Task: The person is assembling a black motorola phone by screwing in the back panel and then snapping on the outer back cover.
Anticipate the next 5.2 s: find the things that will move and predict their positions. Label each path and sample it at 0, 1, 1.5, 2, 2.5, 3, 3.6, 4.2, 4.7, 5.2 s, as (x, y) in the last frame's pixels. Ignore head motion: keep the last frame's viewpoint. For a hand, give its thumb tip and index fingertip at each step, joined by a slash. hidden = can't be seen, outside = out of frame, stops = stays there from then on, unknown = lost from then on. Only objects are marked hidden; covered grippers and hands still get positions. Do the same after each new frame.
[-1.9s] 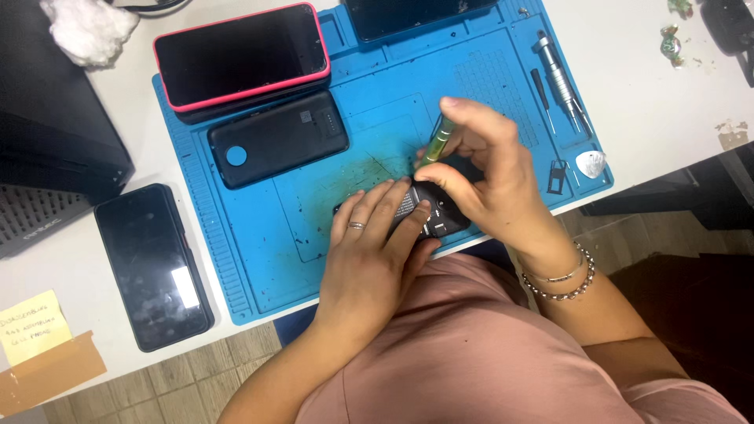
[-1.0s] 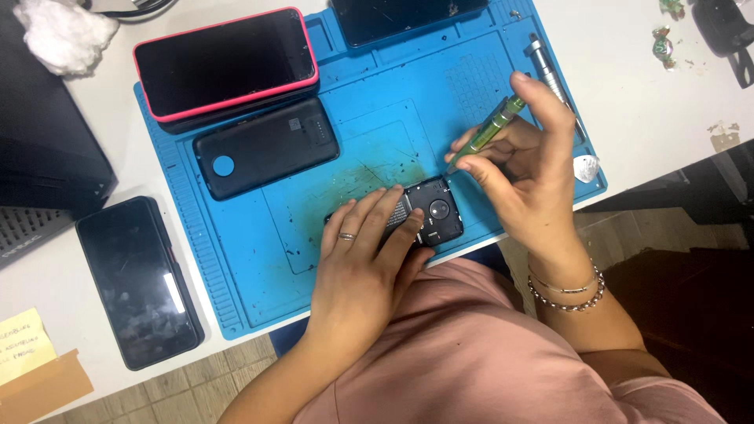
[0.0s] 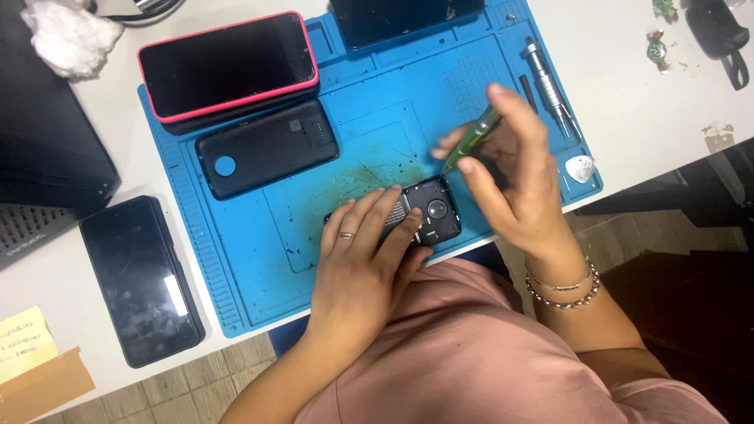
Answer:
right hand: (460, 160)/(490, 93) (449, 162)/(492, 102) (441, 170)/(497, 101) (463, 166)/(490, 98) (465, 167)/(481, 106) (461, 163)/(497, 111) (452, 168)/(479, 110) (446, 170)/(494, 102) (445, 170)/(497, 90) (445, 171)/(500, 102)

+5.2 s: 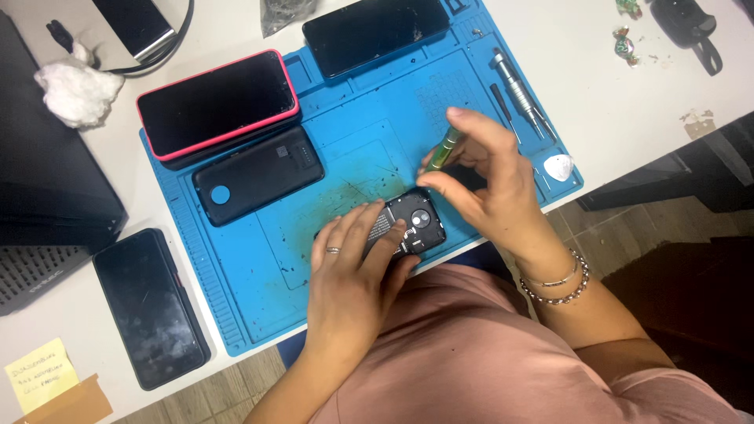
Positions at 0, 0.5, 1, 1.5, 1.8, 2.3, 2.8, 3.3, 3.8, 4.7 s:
green precision screwdriver: (442, 152) (514, 137) (521, 139) (517, 141) (511, 142) (509, 140) (509, 140) (510, 140) (512, 142) (481, 132)
left hand: (412, 255)/(401, 227) (371, 233)/(372, 203) (374, 181)/(374, 186) (393, 219)/(392, 221) (392, 230)/(396, 233) (401, 219)/(403, 225) (402, 220)/(402, 227) (400, 224)/(403, 219) (395, 237)/(407, 224) (384, 180)/(383, 182)
right hand: (418, 182)/(456, 114) (473, 150)/(573, 96) (481, 156)/(569, 97) (479, 156)/(566, 95) (474, 157)/(559, 96) (474, 154)/(557, 94) (474, 157)/(556, 96) (475, 157)/(560, 97) (477, 156)/(560, 96) (467, 151)/(511, 77)

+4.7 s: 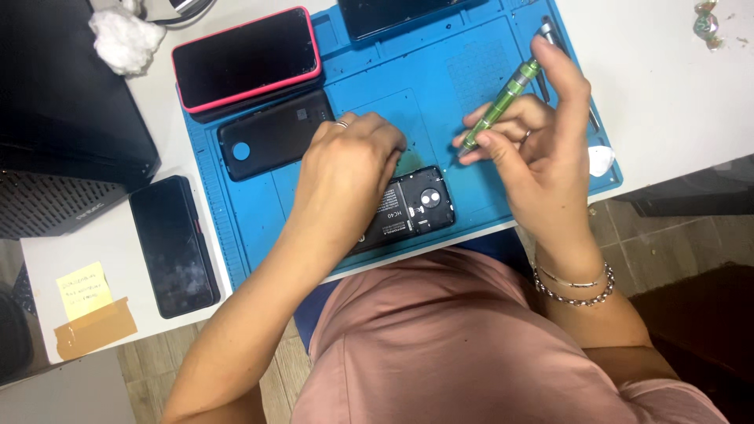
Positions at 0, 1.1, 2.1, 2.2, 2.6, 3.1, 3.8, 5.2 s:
green precision screwdriver: (497, 110) (500, 112) (494, 113) (495, 112) (495, 112) (495, 113) (461, 138) (414, 178)
black Motorola phone with exposed battery: (390, 212) (390, 212) (387, 207) (388, 206) (387, 206) (387, 207) (378, 213) (374, 213)
left hand: (395, 153)/(394, 155) (376, 189)/(382, 185) (406, 225)/(407, 227) (406, 225)/(407, 227) (410, 227)/(409, 225) (409, 233)/(404, 238) (393, 241)/(395, 240) (388, 240)/(390, 240)
right hand: (480, 129)/(538, 48) (479, 132)/(545, 50) (475, 130)/(542, 53) (475, 129)/(540, 54) (475, 130)/(540, 53) (474, 130)/(540, 51) (441, 154)/(497, 78) (410, 200)/(428, 153)

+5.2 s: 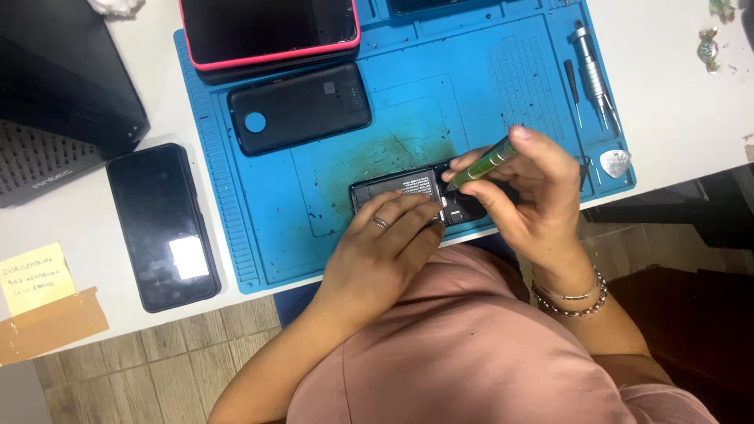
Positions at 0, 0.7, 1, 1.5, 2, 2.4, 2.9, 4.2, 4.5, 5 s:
green precision screwdriver: (482, 165) (480, 168) (471, 171) (473, 158) (483, 154) (471, 171) (475, 163) (481, 172) (511, 192) (496, 195)
right hand: (465, 189)/(516, 139) (456, 190)/(510, 145) (477, 185)/(501, 147) (459, 178)/(491, 123) (455, 178)/(518, 120) (462, 188)/(498, 144) (447, 191)/(506, 137) (459, 188)/(507, 142) (490, 208)/(565, 159) (482, 216)/(536, 166)

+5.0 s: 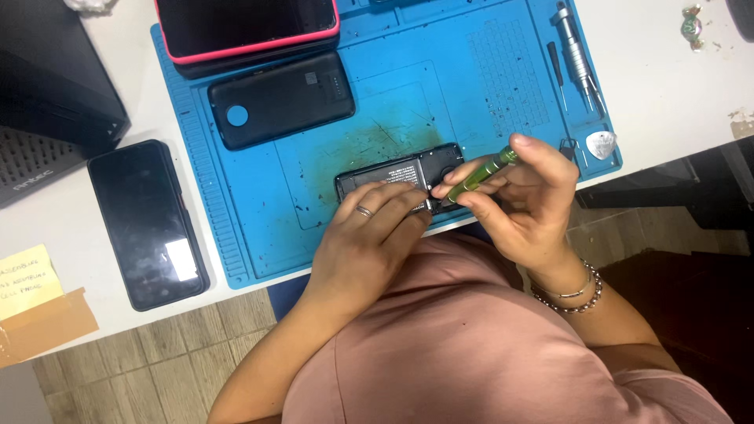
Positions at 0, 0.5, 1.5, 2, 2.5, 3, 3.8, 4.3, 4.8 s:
green precision screwdriver: (477, 178) (468, 190) (465, 198) (462, 188) (474, 193) (462, 196) stops
left hand: (423, 219)/(425, 214) (422, 220)/(425, 209) (426, 221)/(423, 223) (425, 220)/(421, 226) stops
right hand: (466, 200)/(514, 146) (465, 206)/(498, 162) (456, 211)/(487, 171) (443, 211)/(481, 162) (467, 203)/(505, 170) (448, 211)/(478, 165) (455, 209)/(481, 150) (457, 209)/(483, 160) (454, 212)/(488, 160)

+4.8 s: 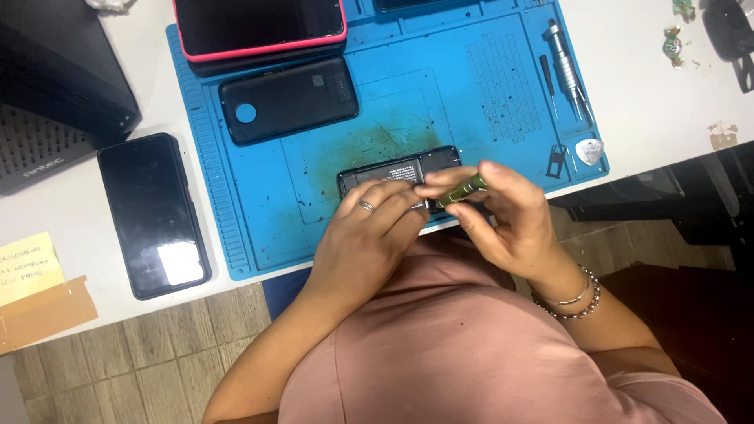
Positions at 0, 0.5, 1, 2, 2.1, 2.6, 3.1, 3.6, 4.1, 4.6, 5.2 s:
green precision screwdriver: (461, 191) (569, 149) (569, 115) (574, 117) (573, 117) (570, 117) (571, 118) stops
black Motorola phone with exposed battery: (402, 188) (404, 191) (410, 187) (426, 182) (426, 182) (426, 182) (419, 182) (422, 181) (430, 179) (416, 188) (413, 187)
left hand: (422, 217)/(416, 222) (418, 217)/(421, 220) (427, 213)/(424, 214) (442, 121)/(440, 124) (445, 132)/(445, 132) (451, 180)/(465, 177) (468, 181)/(478, 177) (465, 182)/(478, 176) (477, 176)/(481, 171) (457, 163)/(459, 174) (465, 158)/(468, 164)
right hand: (451, 207)/(485, 155) (526, 150)/(639, 122) (531, 133)/(635, 65) (545, 129)/(632, 71) (545, 128)/(631, 71) (542, 127)/(631, 69) (541, 130)/(629, 72) (544, 131)/(628, 72) (545, 129)/(630, 73) stops

